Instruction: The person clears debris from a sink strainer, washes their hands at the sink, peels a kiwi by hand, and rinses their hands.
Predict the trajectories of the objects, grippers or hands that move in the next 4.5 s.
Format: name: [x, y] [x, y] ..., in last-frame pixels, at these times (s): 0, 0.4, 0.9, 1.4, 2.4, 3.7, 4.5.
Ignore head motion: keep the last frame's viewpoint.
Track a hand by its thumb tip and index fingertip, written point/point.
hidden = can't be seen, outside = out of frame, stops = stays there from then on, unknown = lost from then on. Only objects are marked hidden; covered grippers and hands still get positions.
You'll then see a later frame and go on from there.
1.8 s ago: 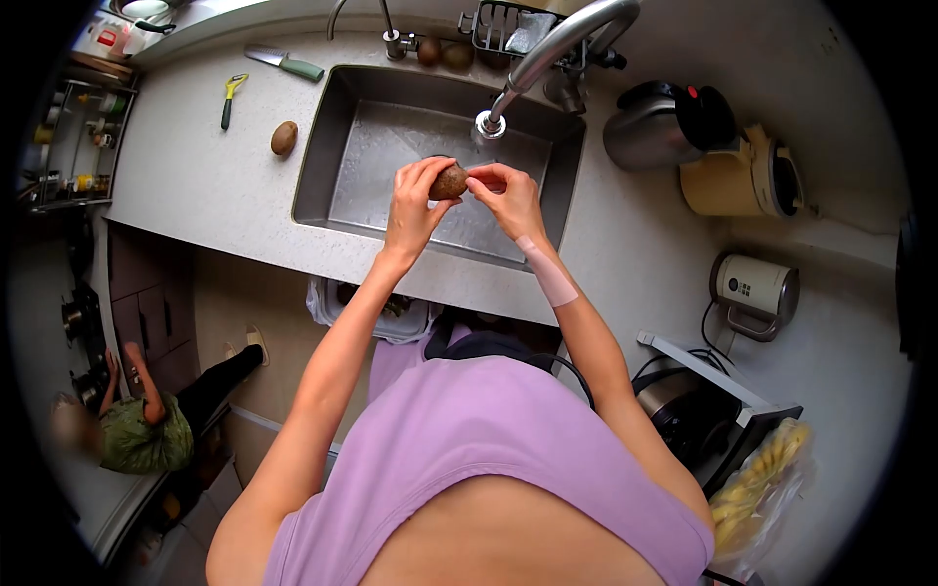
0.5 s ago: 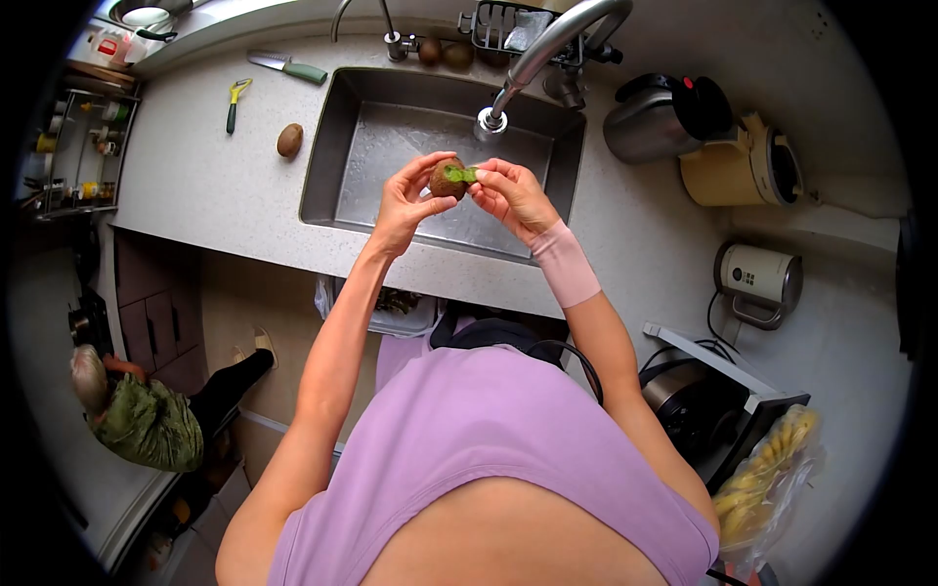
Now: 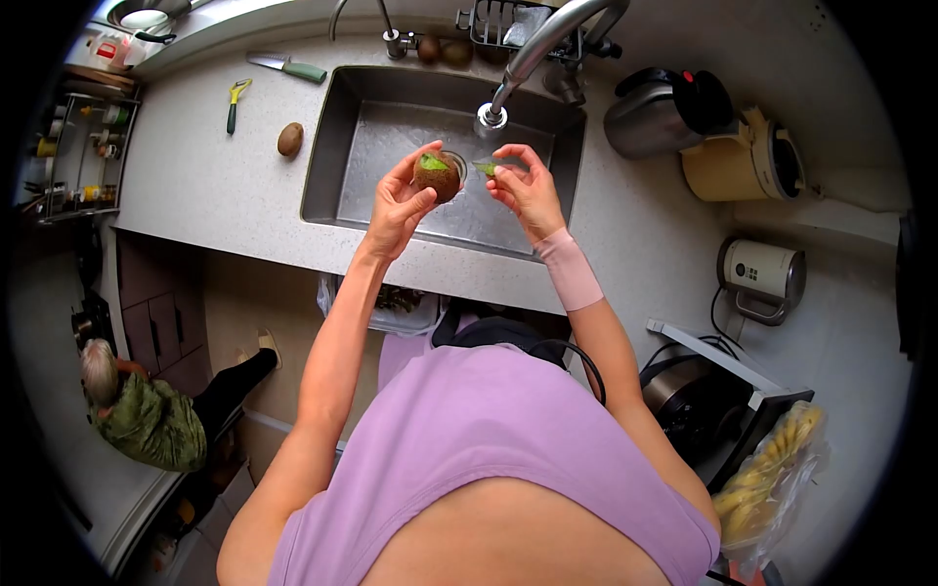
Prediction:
kiwi fruit: [435, 176] [443, 176] [446, 183] [449, 182] [433, 174] [435, 171] [423, 161]
kiwi peel scraps: [487, 168] hidden hidden hidden hidden [462, 181] [471, 158]
left hand: [438, 193]/[440, 148] [450, 202]/[438, 153] [455, 208]/[445, 162] [457, 204]/[445, 160] [429, 182]/[433, 151] [459, 198]/[434, 148] [414, 176]/[432, 149]
right hand: [501, 162]/[494, 158] [468, 170]/[465, 159] [469, 178]/[474, 172] [472, 176]/[475, 175] [464, 171]/[460, 160] [466, 179]/[463, 176] [477, 162]/[474, 140]

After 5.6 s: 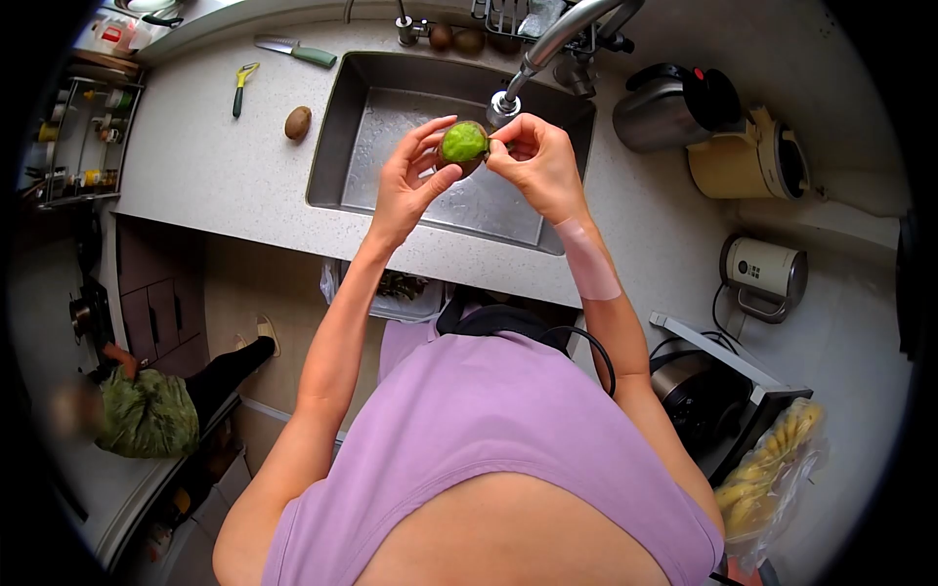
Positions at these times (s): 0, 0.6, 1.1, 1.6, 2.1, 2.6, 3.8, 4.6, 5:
kiwi fruit: [462, 146] [448, 141] [453, 140] [458, 149] [463, 142] [456, 135] [534, 234] [472, 102] [478, 103]
kiwi peel scraps: hidden [517, 129] [512, 137] [507, 145] [497, 141] [518, 131] [598, 166] [520, 83] [524, 93]
left hand: [467, 178]/[454, 124] [439, 153]/[448, 122] [461, 164]/[449, 116] [448, 157]/[461, 129] [439, 138]/[467, 132] [417, 130]/[468, 133] [512, 184]/[462, 121] [467, 120]/[445, 81] [496, 141]/[467, 83]
right hand: [489, 146]/[494, 145] [497, 126]/[491, 119] [486, 139]/[485, 127] [488, 145]/[492, 142] [503, 134]/[493, 133] [529, 129]/[513, 130] [572, 240]/[596, 188] [514, 110]/[521, 96] [520, 105]/[528, 101]

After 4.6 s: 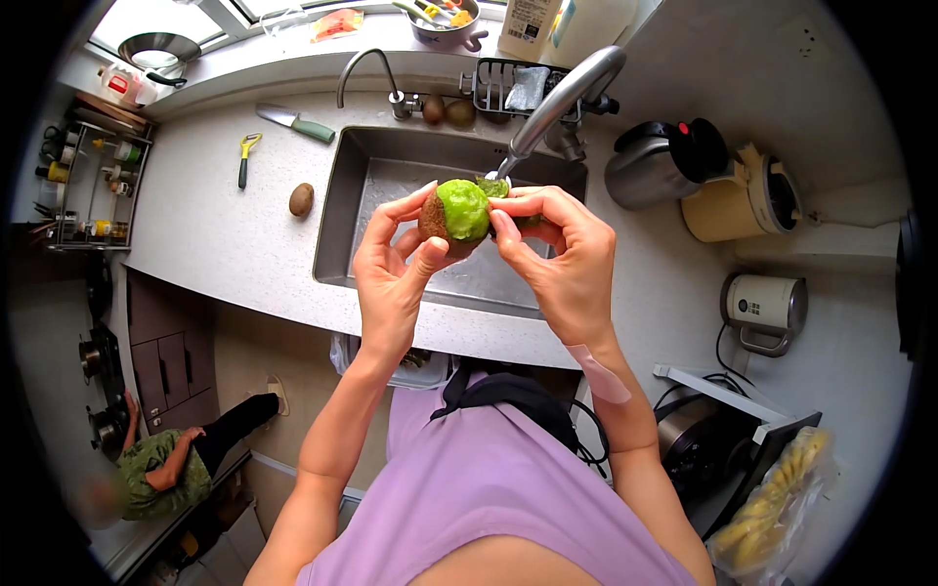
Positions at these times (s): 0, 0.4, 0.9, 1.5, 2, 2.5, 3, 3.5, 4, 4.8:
kiwi fruit: [456, 217] [463, 213] [460, 211] [454, 213] [438, 203] [456, 206] [468, 210] [473, 221] [447, 229] [454, 234]
kiwi peel scraps: [500, 193] [505, 201] [504, 208] [514, 214] [509, 211] [504, 214] [500, 226] [511, 225] [499, 232] [541, 215]
left hand: [450, 242]/[431, 191] [481, 252]/[453, 188] [461, 232]/[475, 198] [418, 222]/[470, 209] [409, 216]/[446, 181] [437, 224]/[448, 191] [425, 211]/[469, 205] [436, 209]/[482, 211] [439, 211]/[463, 199] [415, 212]/[466, 201]
right hand: [495, 222]/[501, 207] [501, 213]/[509, 209] [527, 211]/[518, 203] [553, 211]/[536, 204] [518, 214]/[520, 199] [492, 220]/[492, 200] [504, 216]/[503, 214] [531, 214]/[524, 218] [529, 228]/[529, 231] [581, 210]/[573, 210]

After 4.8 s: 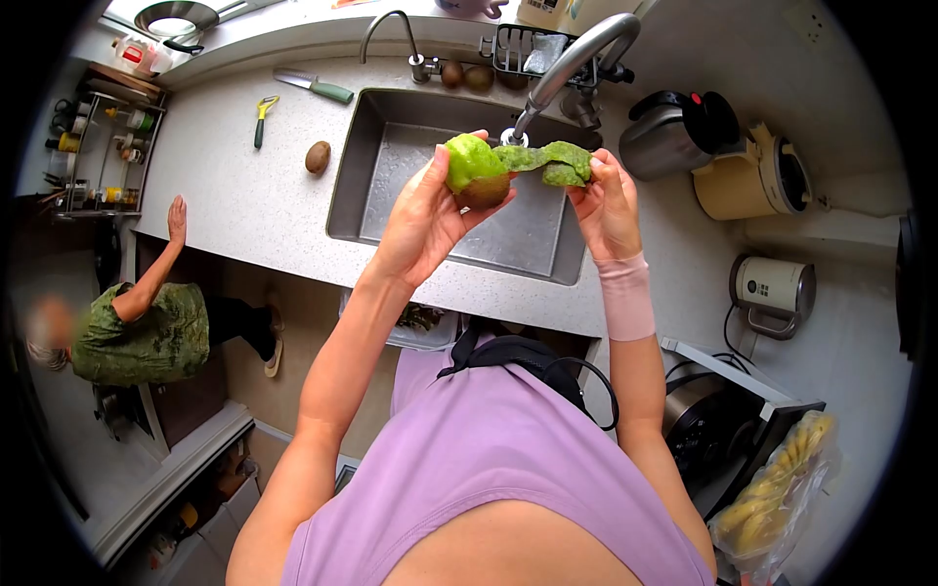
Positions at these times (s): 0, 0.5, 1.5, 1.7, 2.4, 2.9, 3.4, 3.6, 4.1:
kiwi fruit: [475, 170] [471, 165] [425, 168] [429, 167] [462, 160] [467, 164] [477, 168] stops
kiwi peel scraps: [558, 163] [530, 172] [566, 199] [509, 201] [523, 176] [531, 174] [522, 162] [524, 173] [524, 184]
left hand: [438, 145]/[487, 142] [464, 157]/[472, 129] [407, 144]/[427, 133] [424, 150]/[429, 126] [463, 159]/[460, 128] [480, 171]/[462, 138] [437, 152]/[473, 163] [444, 151]/[474, 164] [467, 164]/[482, 171]
right hand: [598, 159]/[589, 160] [549, 167]/[543, 160] [579, 190]/[574, 179] [499, 200]/[505, 178] [495, 178]/[508, 155] [512, 166]/[517, 154] [520, 159]/[516, 149] [501, 170]/[501, 144] [503, 191]/[502, 160]

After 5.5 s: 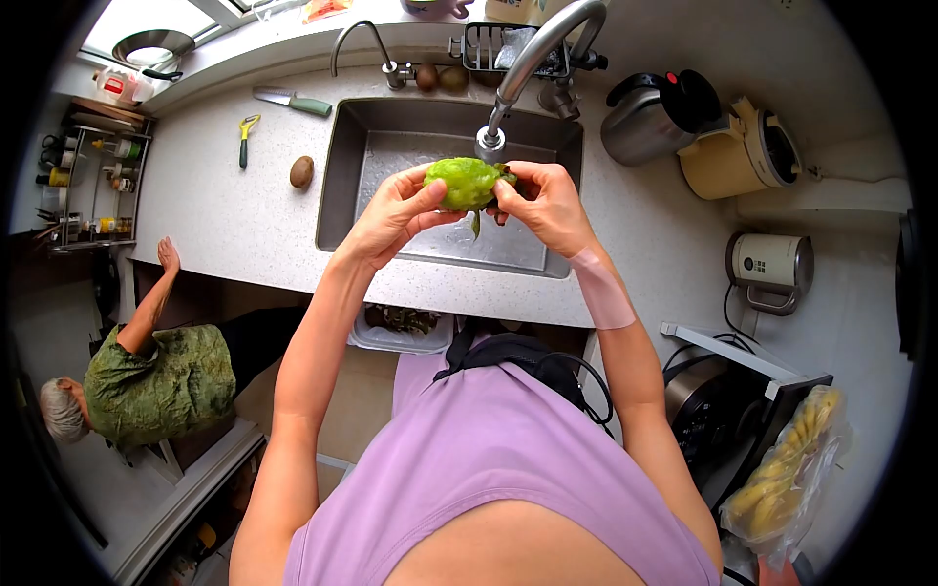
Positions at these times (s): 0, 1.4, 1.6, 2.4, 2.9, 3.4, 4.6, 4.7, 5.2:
kiwi fruit: [465, 183] [398, 150] [373, 158] [378, 165] [477, 96] [479, 60] [448, 197] [455, 203] [448, 122]
kiwi peel scraps: [506, 190] [458, 208] [393, 281] hidden hidden hidden hidden hidden hidden
left hand: [442, 179]/[461, 171] [392, 175]/[392, 140] [372, 176]/[371, 146] [382, 187]/[375, 149] [538, 114]/[458, 59] [527, 80]/[471, 9] [396, 213]/[357, 203] [399, 257]/[356, 220] [434, 156]/[400, 96]
right hand: [496, 186]/[488, 191] [451, 218]/[446, 201] [395, 299]/[381, 283] [471, 243]/[470, 249] [543, 243]/[534, 241] [538, 235]/[528, 233] [531, 185]/[515, 163] [534, 188]/[519, 168] [547, 192]/[534, 175]

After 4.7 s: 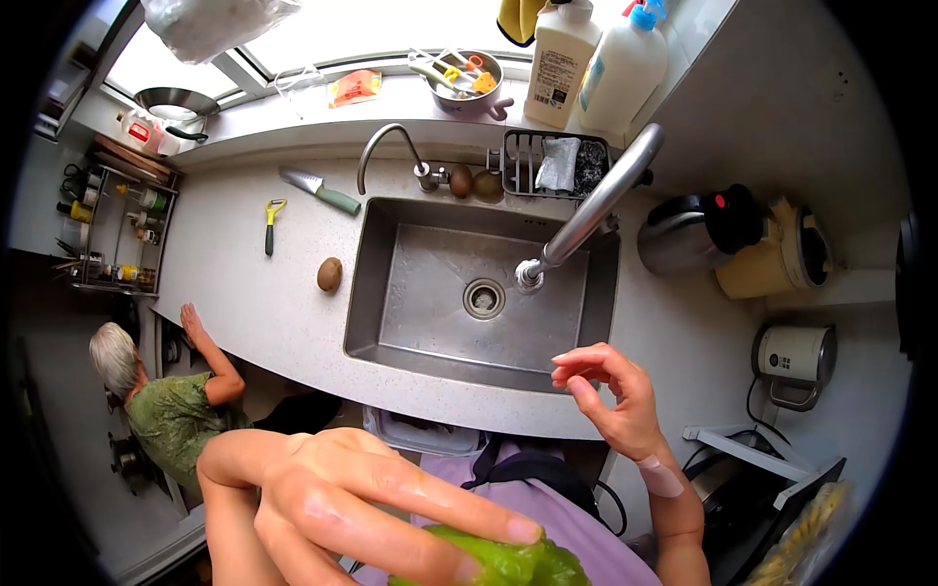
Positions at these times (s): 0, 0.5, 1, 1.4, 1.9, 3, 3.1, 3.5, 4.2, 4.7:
kiwi fruit: [498, 564] [498, 495] [451, 310] [465, 321] [483, 341] [483, 333] [484, 333] [488, 336] [446, 298] [387, 309]
small kiwi end piece: hidden hidden hidden hidden hidden hidden hidden hidden [496, 329] [454, 384]
left hand: outside [483, 503]/[455, 499] [449, 356]/[435, 274] [458, 345]/[461, 277] [477, 371]/[483, 306] [488, 359]/[479, 313] [490, 359]/[480, 314] [492, 352]/[484, 316] [446, 306]/[442, 278] [391, 319]/[383, 288]
right hand: [571, 383]/[559, 363] [584, 379]/[573, 362] [583, 380]/[570, 364] [575, 381]/[562, 362] [503, 383]/[508, 282] [500, 311]/[490, 319] [502, 309]/[493, 318] [513, 301]/[496, 312] [505, 296]/[490, 303] [443, 368]/[435, 372]

